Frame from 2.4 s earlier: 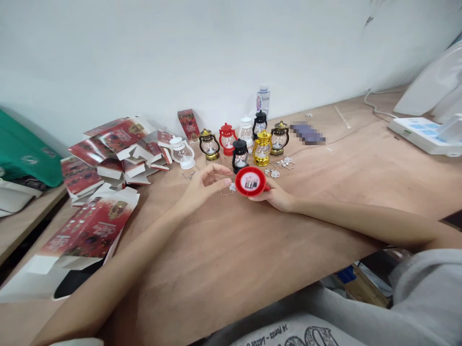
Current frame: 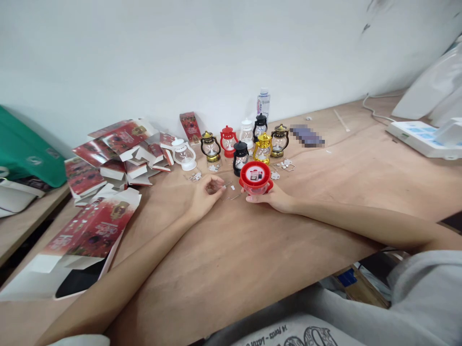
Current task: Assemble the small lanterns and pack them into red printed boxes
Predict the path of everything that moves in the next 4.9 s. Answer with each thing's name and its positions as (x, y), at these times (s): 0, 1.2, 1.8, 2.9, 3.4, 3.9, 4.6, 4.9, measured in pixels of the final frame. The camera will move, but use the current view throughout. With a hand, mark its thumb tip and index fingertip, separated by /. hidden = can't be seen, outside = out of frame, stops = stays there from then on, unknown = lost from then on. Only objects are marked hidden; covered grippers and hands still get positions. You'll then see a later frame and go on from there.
red plastic lantern: (256, 179) (254, 182) (252, 187) (250, 198) (249, 198) (248, 199) (247, 207) (247, 207)
white battery cover: (222, 187) (236, 181) (248, 189) (248, 197) (241, 194) (242, 200) (243, 209) (244, 209)
left hand: (226, 188)/(222, 185) (226, 192)/(234, 192) (238, 196)/(243, 192) (241, 192)/(241, 192) (234, 186)/(230, 195) (238, 190)/(230, 199) (238, 196)/(232, 205) (238, 196)/(232, 204)
right hand: (245, 200)/(245, 190) (245, 204)/(243, 190) (245, 208)/(238, 186) (245, 214)/(245, 199) (244, 214)/(247, 200) (245, 216)/(243, 201) (250, 225)/(243, 209) (250, 225)/(244, 209)

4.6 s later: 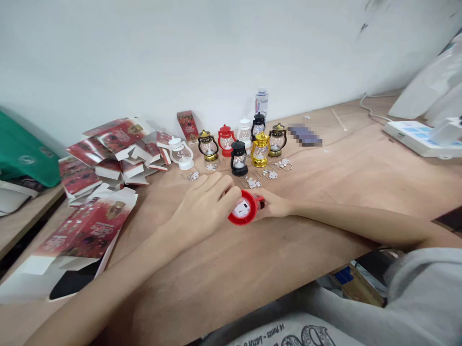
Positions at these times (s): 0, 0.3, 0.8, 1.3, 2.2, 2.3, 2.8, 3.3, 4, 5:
red plastic lantern: (244, 207) (244, 207) (246, 209) (250, 213) (248, 210) (248, 209) (247, 209) (248, 209) (250, 212) (254, 217)
white battery cover: (240, 209) (240, 209) (242, 213) (243, 213) (245, 214) (245, 212) (244, 211) (245, 212) (247, 216) (252, 224)
left hand: (235, 196)/(229, 204) (235, 196)/(229, 203) (237, 197)/(234, 205) (243, 204)/(239, 211) (239, 201)/(233, 211) (239, 200)/(233, 210) (236, 197)/(231, 208) (238, 199)/(231, 211) (242, 203)/(233, 211) (253, 213)/(259, 208)

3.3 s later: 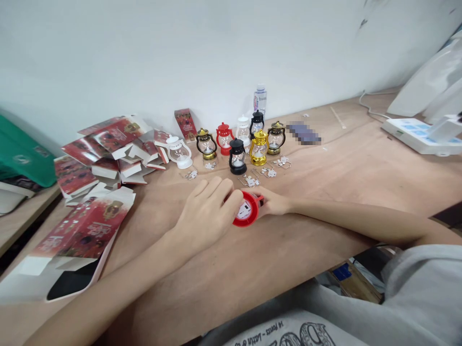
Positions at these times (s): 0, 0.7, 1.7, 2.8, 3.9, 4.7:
red plastic lantern: (247, 208) (248, 211) (252, 216) (252, 215) (251, 215) (246, 205)
white battery cover: (243, 210) (245, 215) (250, 223) (250, 221) hidden (243, 207)
left hand: (236, 198)/(229, 210) (240, 201)/(231, 210) (251, 212)/(257, 206) (255, 217)/(264, 207) (253, 219)/(260, 207) (242, 194)/(246, 189)
right hand: (248, 225)/(244, 208) (249, 221)/(244, 209) (250, 220)/(242, 210) (251, 220)/(247, 211) (249, 220)/(249, 210) (248, 217)/(241, 197)

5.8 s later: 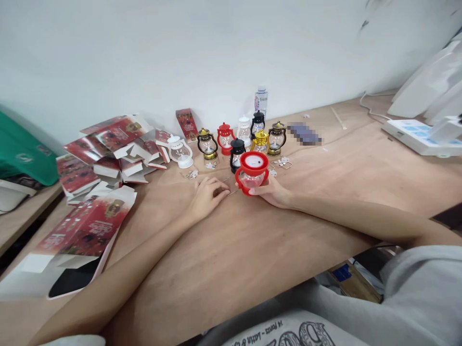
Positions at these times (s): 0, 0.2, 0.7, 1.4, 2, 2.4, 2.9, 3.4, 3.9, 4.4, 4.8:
red plastic lantern: (253, 173) (253, 177) (252, 177) (251, 178) (250, 179) (249, 179) (243, 186) (242, 191) (241, 192) (241, 192) (240, 188)
white battery cover: (253, 161) (254, 169) (252, 168) (250, 171) (250, 172) (249, 172) (240, 184) hidden hidden hidden hidden
small white plastic tab: (230, 185) (230, 185) (229, 192) (229, 193) (229, 193) (227, 191) (223, 169) (244, 189) hidden hidden hidden
left hand: (228, 190)/(227, 191) (234, 196)/(225, 190) (226, 192)/(224, 193) (227, 192)/(225, 192) (228, 192)/(225, 191) (225, 189)/(224, 193) (216, 167)/(213, 174) (233, 191)/(235, 195) (233, 189)/(238, 190) (237, 194)/(239, 194) (234, 193)/(241, 193)
right hand: (249, 194)/(244, 175) (246, 199)/(244, 181) (245, 198)/(242, 181) (245, 199)/(242, 181) (245, 200)/(243, 184) (245, 201)/(242, 183) (244, 208)/(236, 189) (244, 210)/(237, 193) stops

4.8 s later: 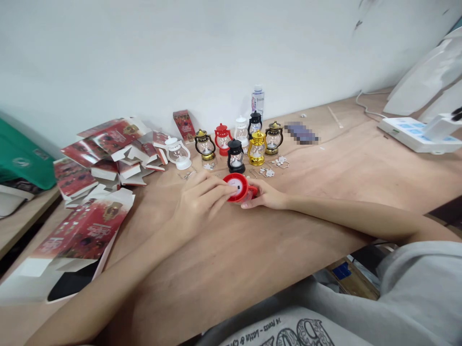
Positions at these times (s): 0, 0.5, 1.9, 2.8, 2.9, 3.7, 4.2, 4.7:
red plastic lantern: (238, 188) (239, 188) (240, 177) (241, 196) (240, 197) (236, 203) (237, 207) (240, 209)
left hand: (231, 194)/(238, 194) (228, 190)/(237, 189) (219, 185)/(218, 179) (214, 191)/(211, 193) (214, 191)/(210, 193) (217, 170)/(212, 176) (214, 173)/(212, 177) (215, 177)/(214, 179)
right hand: (241, 209)/(235, 193) (242, 209)/(236, 193) (242, 191)/(244, 174) (243, 200)/(243, 185) (242, 201)/(242, 187) (240, 220)/(231, 198) (243, 222)/(233, 202) (247, 223)/(234, 205)

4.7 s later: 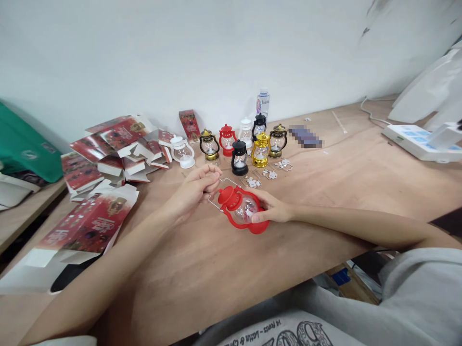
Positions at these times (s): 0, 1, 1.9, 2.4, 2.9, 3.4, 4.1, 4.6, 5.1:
red plastic lantern: (243, 209) (244, 207) (247, 208) (249, 207) (248, 205) (247, 208) (247, 206) (243, 206) (235, 198)
thin wire lantern handle: (217, 187) (219, 186) (222, 186) (220, 185) (219, 184) (222, 184) (222, 183) (213, 182) (243, 201)
left hand: (220, 176)/(218, 178) (219, 181)/(216, 183) (224, 185)/(222, 181) (220, 182)/(217, 181) (219, 176)/(217, 177) (226, 178)/(223, 180) (225, 178)/(222, 180) (218, 172)/(211, 170) (242, 247)/(259, 231)
right hand: (250, 223)/(238, 205) (250, 216)/(235, 202) (254, 213)/(235, 200) (256, 202)/(240, 205) (254, 206)/(238, 201) (255, 210)/(237, 204) (254, 210)/(241, 201) (248, 214)/(238, 202) (243, 225)/(235, 199)

